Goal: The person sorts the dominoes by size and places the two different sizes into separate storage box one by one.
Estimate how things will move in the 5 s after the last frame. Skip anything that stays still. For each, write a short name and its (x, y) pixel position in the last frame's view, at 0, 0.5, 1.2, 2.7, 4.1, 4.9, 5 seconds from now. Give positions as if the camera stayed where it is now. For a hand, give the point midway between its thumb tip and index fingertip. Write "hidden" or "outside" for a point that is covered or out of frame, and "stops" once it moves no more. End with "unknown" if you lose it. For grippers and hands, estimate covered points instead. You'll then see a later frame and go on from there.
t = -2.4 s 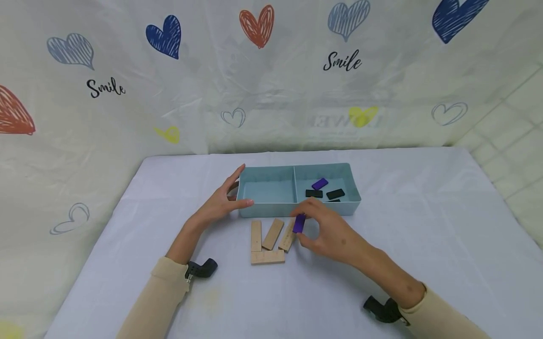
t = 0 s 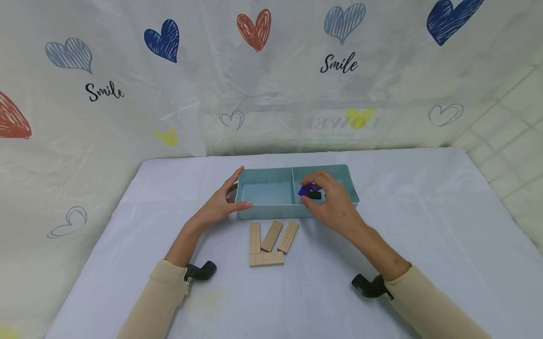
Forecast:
right hand: (309, 193) (311, 186) (314, 179) (303, 210) (293, 233) (294, 243) (293, 244)

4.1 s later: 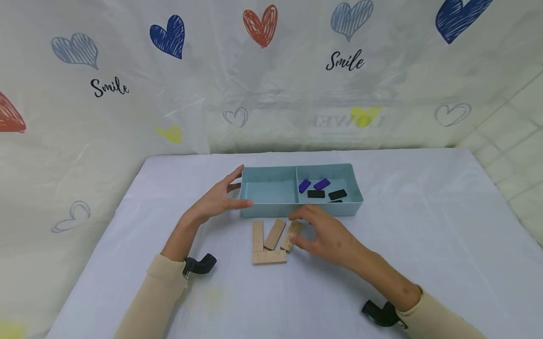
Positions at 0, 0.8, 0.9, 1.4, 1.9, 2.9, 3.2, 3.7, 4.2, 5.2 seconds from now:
large wooden domino: (290, 235) (290, 237) (290, 237) (290, 237) (289, 237) (286, 233) (283, 230) (282, 222) (284, 213) (288, 196)
right hand: (297, 231) (297, 242) (297, 242) (295, 244) (295, 245) (289, 241) (287, 237) (286, 230) (288, 221) (292, 203)

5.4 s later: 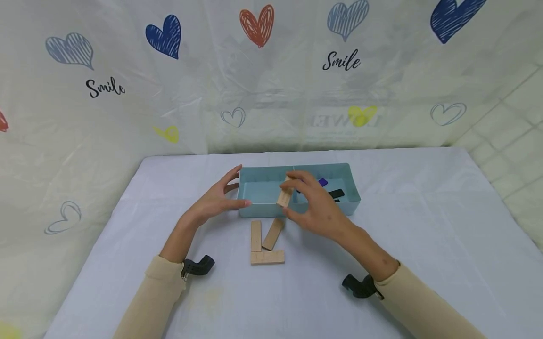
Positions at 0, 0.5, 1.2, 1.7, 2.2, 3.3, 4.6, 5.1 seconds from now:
right hand: (289, 199) (291, 194) (290, 191) (291, 190) (294, 191) (296, 191) (291, 204) (289, 212)

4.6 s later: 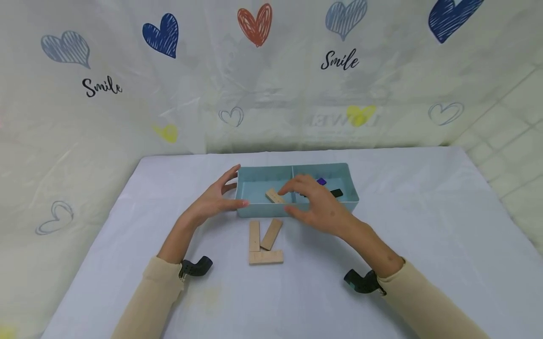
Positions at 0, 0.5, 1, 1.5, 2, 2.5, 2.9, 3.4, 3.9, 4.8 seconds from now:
right hand: (289, 204) (288, 212) (285, 219) (282, 225) (281, 228) (280, 233) (279, 241) (278, 250) (276, 257) (279, 263)

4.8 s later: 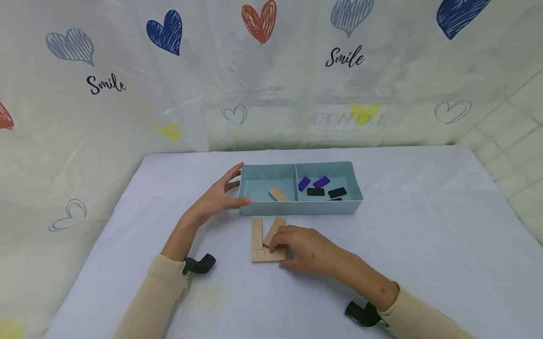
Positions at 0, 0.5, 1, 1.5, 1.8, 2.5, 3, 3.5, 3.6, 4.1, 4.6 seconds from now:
large wooden domino: (269, 255) (268, 255) (266, 251) (268, 244) (267, 242) (270, 226) (271, 215) (273, 207) (274, 205) (278, 194) (278, 190)
right hand: (282, 261) (282, 259) (281, 254) (283, 249) (283, 245) (286, 231) (288, 222) (290, 215) (291, 212) (293, 201) (292, 196)

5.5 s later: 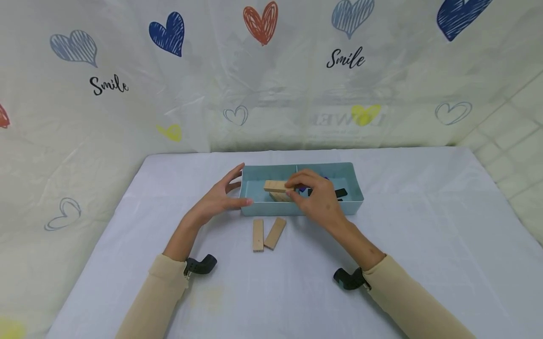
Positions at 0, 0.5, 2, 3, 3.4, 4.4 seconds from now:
large wooden domino: (280, 186) (274, 199) stops
right hand: (292, 191) (290, 189) (288, 200) (283, 212) (280, 215) (277, 227)

